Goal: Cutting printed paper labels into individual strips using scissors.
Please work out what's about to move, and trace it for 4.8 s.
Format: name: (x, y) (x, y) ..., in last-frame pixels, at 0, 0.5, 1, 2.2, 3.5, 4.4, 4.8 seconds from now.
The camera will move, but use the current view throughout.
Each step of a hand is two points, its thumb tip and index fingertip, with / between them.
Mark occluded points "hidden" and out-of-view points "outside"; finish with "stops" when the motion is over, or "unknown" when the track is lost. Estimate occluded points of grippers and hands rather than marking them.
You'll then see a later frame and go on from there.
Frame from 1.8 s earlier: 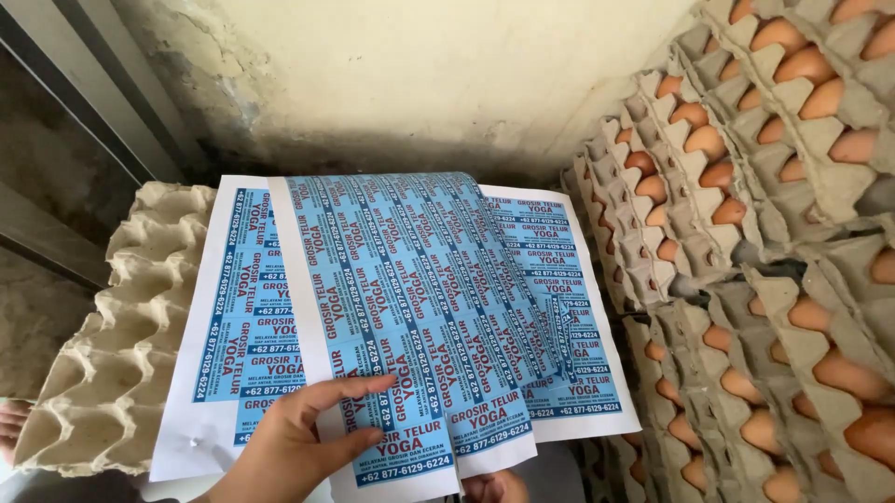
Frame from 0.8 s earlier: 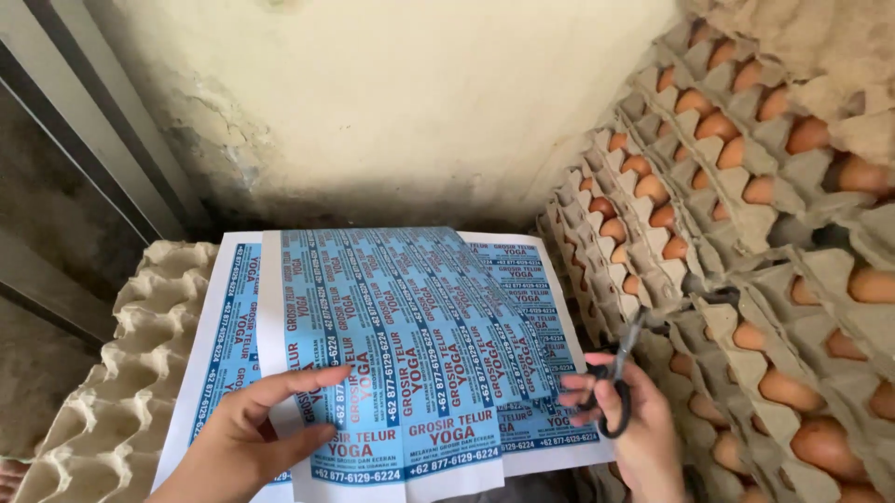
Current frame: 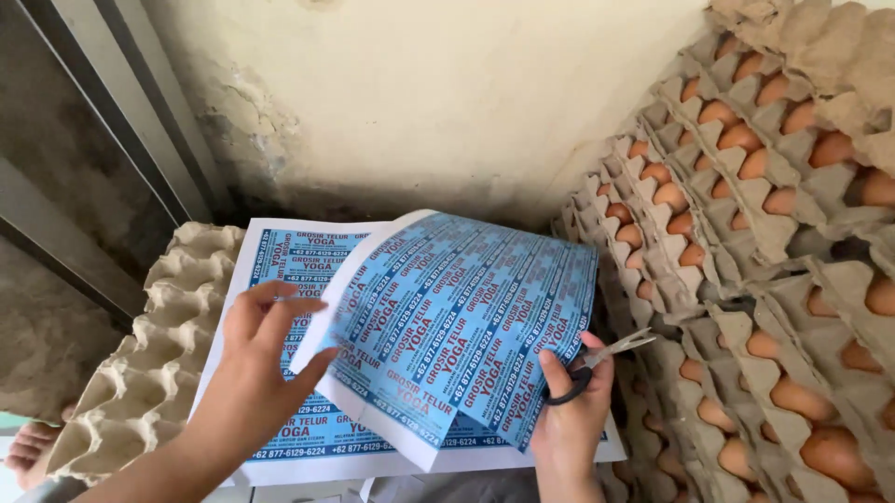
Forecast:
blue printed label sheet: (461, 321) (437, 320) (442, 332) (425, 321) (419, 321) stops
black-handled scissors: (587, 365) (568, 370) (565, 391) (459, 479) (446, 471) stops
left hand: (332, 359)/(323, 316) (382, 384)/(385, 380) (372, 384)/(367, 351) (363, 395)/(362, 351) (359, 396)/(363, 352) (371, 418)/(374, 351) (370, 420)/(374, 352)
right hand: (549, 350)/(583, 335) (535, 347)/(564, 341) (530, 386)/(553, 364) (453, 497)/(453, 475) (443, 494)/(449, 480) stops

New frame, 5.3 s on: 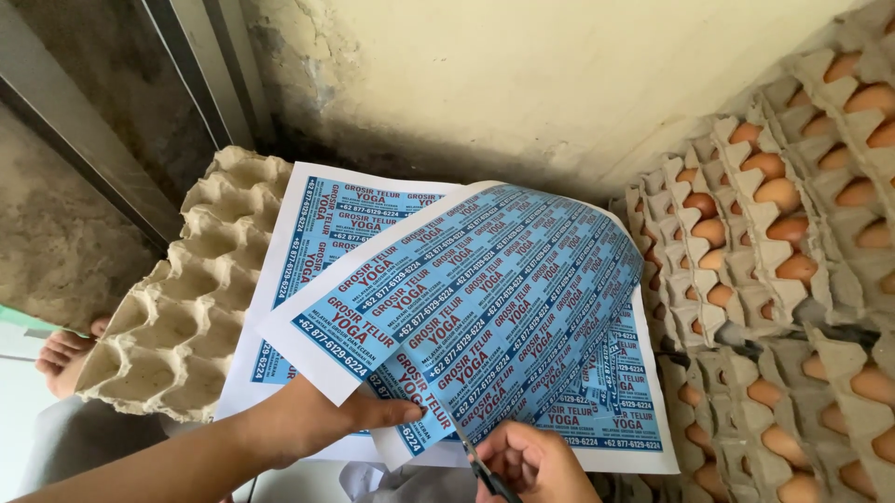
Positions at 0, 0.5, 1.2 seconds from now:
left hand: (421, 405)/(420, 325) (422, 405)/(424, 325) (411, 381)/(406, 310)

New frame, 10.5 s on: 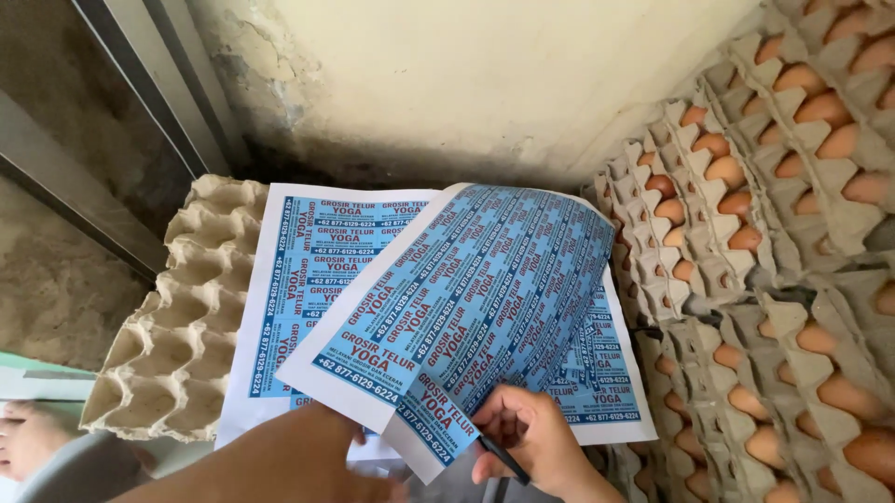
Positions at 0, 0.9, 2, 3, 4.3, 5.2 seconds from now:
black-handled scissors: (496, 453) (497, 446) (477, 457) (475, 464) (470, 458) (469, 459)
left hand: (379, 501)/(396, 429) (357, 425)/(398, 395) (403, 413)/(364, 416) (400, 425)/(352, 423) (389, 411)/(373, 378) (388, 426)/(380, 386)
right hand: (471, 474)/(476, 430) (491, 462)/(481, 433) (454, 483)/(459, 442) (462, 487)/(456, 447) (445, 485)/(450, 437) (448, 487)/(448, 438)

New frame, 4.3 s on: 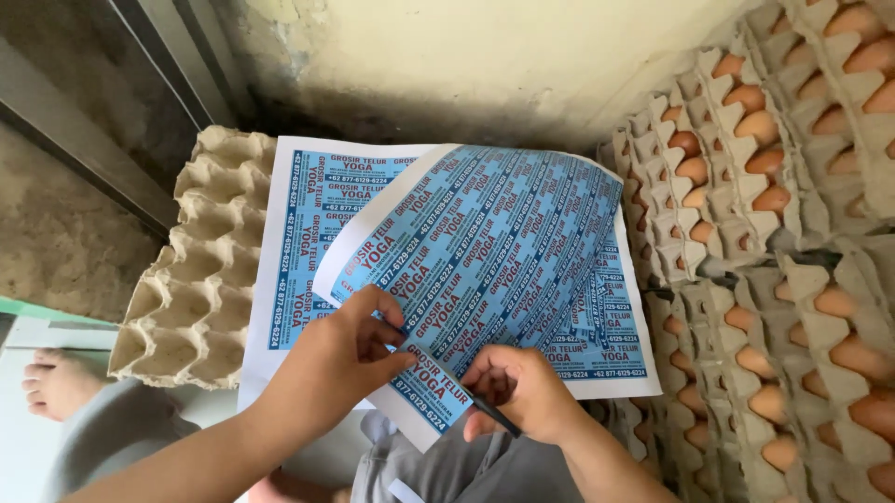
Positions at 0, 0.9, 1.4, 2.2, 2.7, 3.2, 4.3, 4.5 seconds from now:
black-handled scissors: (487, 408) (486, 410) (487, 415) (539, 380) (541, 311) (543, 288) (511, 413) (501, 414)
small blue label with white edge: hidden hidden hidden (389, 409) (466, 304) (478, 319) (459, 295) (464, 298)
left hand: (410, 363)/(394, 332) (409, 378)/(401, 340) (409, 384)/(401, 340) (387, 369)/(390, 341) (427, 332)/(416, 309) (466, 339)/(462, 294) (473, 344)/(469, 303) (477, 346)/(470, 302)
right hand: (464, 432)/(467, 389) (467, 434)/(465, 390) (465, 437)/(460, 390) (527, 403)/(520, 346) (503, 327)/(519, 289) (505, 310)/(515, 276) (496, 432)/(491, 382) (480, 435)/(481, 382)

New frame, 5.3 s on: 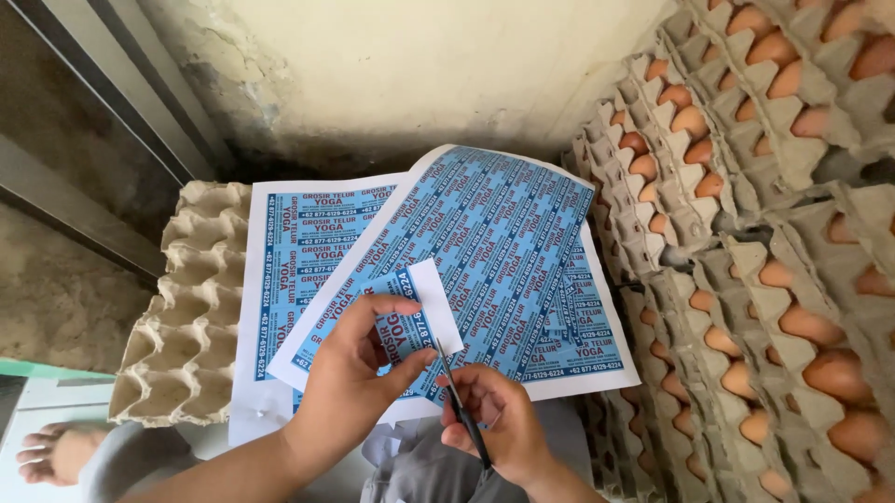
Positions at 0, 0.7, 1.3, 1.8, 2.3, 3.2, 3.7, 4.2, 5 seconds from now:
black-handled scissors: (463, 409) (471, 411) (487, 408) (504, 412) (504, 408) (496, 393) (496, 392) (500, 398) (536, 385)
small blue label with white edge: (413, 313) (427, 313) (449, 310) (469, 312) (469, 315) (464, 308) (463, 310) (468, 315) (504, 307)
left hand: (429, 358)/(414, 315) (442, 358)/(428, 314) (462, 360)/(448, 313) (480, 361)/(473, 315) (483, 361)/(476, 316) (478, 355)/(471, 312) (479, 355)/(472, 309) (469, 344)/(476, 306) (507, 335)/(508, 298)
right hand: (443, 429)/(439, 384) (456, 432)/(447, 382) (473, 438)/(466, 382) (497, 444)/(479, 385) (494, 439)/(482, 385) (482, 405)/(480, 381) (481, 408)/(478, 384) (478, 415)/(481, 383) (520, 404)/(515, 368)

